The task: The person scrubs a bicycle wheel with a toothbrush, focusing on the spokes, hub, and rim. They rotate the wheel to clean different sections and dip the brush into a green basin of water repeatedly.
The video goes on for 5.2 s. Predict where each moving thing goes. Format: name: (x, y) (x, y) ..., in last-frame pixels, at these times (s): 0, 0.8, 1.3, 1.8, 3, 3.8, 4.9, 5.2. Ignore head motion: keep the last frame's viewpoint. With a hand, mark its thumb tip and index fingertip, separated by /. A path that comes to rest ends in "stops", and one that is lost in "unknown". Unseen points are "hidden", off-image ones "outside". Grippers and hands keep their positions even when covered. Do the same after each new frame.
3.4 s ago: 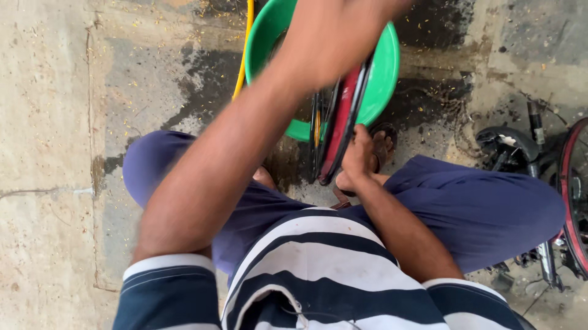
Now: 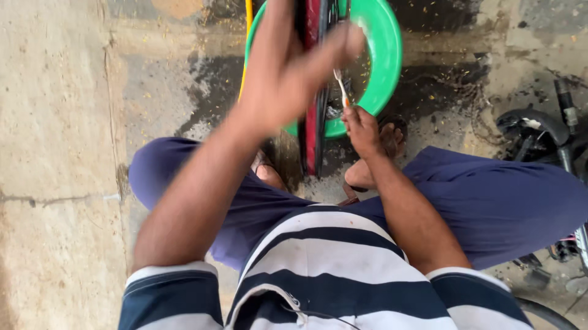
black bicycle wheel with red rim tape: (317, 78) hidden hidden (302, 65) (256, 59) (254, 59) (266, 26) (261, 16)
white and orange toothbrush: (344, 92) (358, 103) (338, 73) (333, 74) (333, 66) (338, 58) (341, 76) (344, 89)
right hand: (346, 102)/(343, 114) (359, 119)/(352, 121) (347, 116)/(338, 117) (331, 102)/(326, 107) (335, 90)/(338, 67) (336, 93)/(344, 72) (344, 102)/(349, 82) (350, 98)/(349, 97)

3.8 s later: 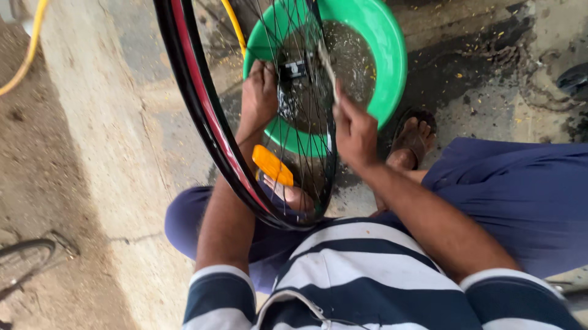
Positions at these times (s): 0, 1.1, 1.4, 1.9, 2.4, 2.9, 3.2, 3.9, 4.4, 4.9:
black bicycle wheel with red rim tape: (253, 96) (234, 92) (223, 90) (227, 76) (232, 75) (233, 80) (232, 79) (235, 90) stops
white and orange toothbrush: (331, 75) (343, 87) (360, 86) (316, 66) (338, 53) (336, 53) (335, 52) (322, 83) (323, 77) (361, 56)
left hand: (268, 64)/(270, 61) (163, 78)/(186, 43) (156, 102)/(119, 51) (152, 98)/(116, 39) (150, 97)/(117, 36) (154, 96)/(122, 39) (155, 96)/(122, 34) (159, 95)/(137, 41) (162, 90)/(144, 48) (192, 95)/(172, 52)
right hand: (337, 111)/(340, 88) (352, 113)/(352, 92) (368, 95)/(367, 93) (346, 66)/(339, 58) (348, 64)/(344, 54) (352, 63)/(347, 54) (346, 68)/(343, 58) (333, 97)/(327, 90) (332, 87)/(328, 79) (377, 65)/(372, 58)

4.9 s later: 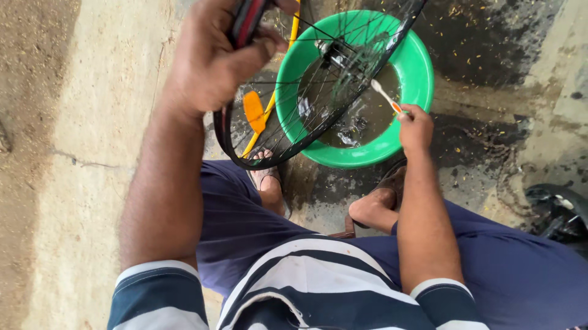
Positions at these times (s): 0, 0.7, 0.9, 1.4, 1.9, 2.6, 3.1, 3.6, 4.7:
black bicycle wheel with red rim tape: (308, 64) (317, 82) (325, 85) (345, 64) (355, 59) (354, 51) (360, 56) (367, 62) (338, 56)
white and orange toothbrush: (389, 99) (382, 127) (403, 118) (427, 46) (444, 37) (466, 26) (377, 135) hidden (401, 132)
left hand: (269, 46)/(278, 1) (320, 71)/(317, 28) (345, 80)/(333, 31) (356, 86)/(345, 29) (357, 100)/(342, 16) (337, 85)/(351, 15) unknown
right hand: (398, 112)/(397, 105) (389, 130)/(385, 121) (418, 130)/(414, 116) (455, 48)/(437, 39) (472, 57)/(472, 33) (491, 48)/(480, 34) (392, 132)/(389, 132) (460, 101)/(452, 87) (416, 137)/(412, 133)

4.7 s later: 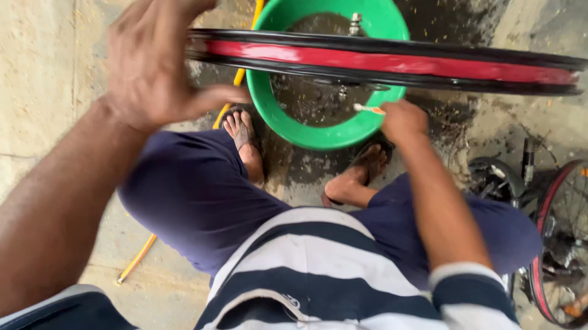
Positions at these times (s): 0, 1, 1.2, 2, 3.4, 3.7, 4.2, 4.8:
black bicycle wheel with red rim tape: (377, 64) (374, 63) (373, 63) (381, 44) (373, 47) (375, 36) (388, 64) (385, 68)
white and orange toothbrush: (371, 109) (396, 90) (389, 90) (375, 115) (409, 90) (401, 126) (410, 125) hidden
left hand: (263, 89)/outside (268, 77)/(271, 18) (266, 81)/(271, 18) (288, 78)/outside (279, 76)/outside (250, 51)/outside (319, 102)/(308, 6) (319, 100)/(292, 23)
right hand: (385, 114)/(380, 109) (428, 110)/(420, 97) (410, 103)/(406, 91) (400, 129)/(392, 120) (447, 101)/(439, 90) (430, 133)/(423, 124) (440, 142)/(433, 127) (410, 103)/(411, 94)

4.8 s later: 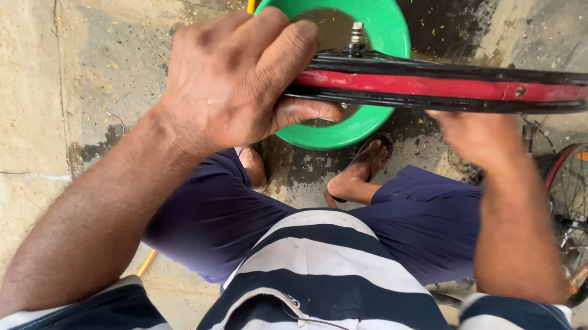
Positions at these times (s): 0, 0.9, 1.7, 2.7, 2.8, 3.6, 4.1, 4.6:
black bicycle wheel with red rim tape: (400, 82) (395, 62) (378, 69) (398, 74) (399, 77) (354, 43) (336, 29) hidden
white and orange toothbrush: hidden (377, 116) (433, 102) (396, 115) (428, 121) (456, 98) (360, 105) (373, 43)
left hand: (331, 117)/(299, 38) (272, 92)/(241, 29) (242, 95)/(223, 36) (267, 107)/(241, 25) (288, 108)/(263, 27) unknown
right hand: (415, 103)/(414, 93) (407, 130)/(401, 120) (430, 98)/(418, 86) (426, 130)/(419, 120) (457, 132)/(453, 117) (480, 114)/(479, 102) (380, 109)/(372, 103) (387, 51)/(388, 44)

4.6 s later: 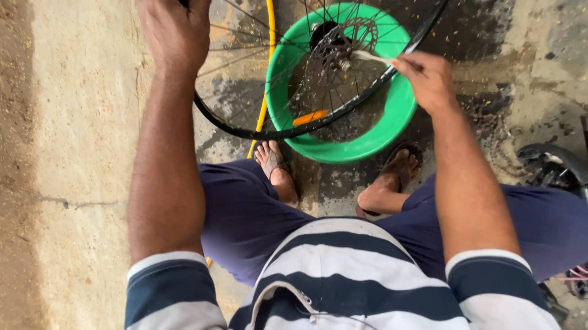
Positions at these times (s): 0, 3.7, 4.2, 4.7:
white and orange toothbrush: (379, 59) (343, 120) stops
small dark scrubbing pad: hidden (345, 60) (360, 59) (376, 49)
right hand: (392, 63)/(394, 57) (352, 68)/(343, 58) (350, 62)/(349, 53) (377, 56)/(372, 39)

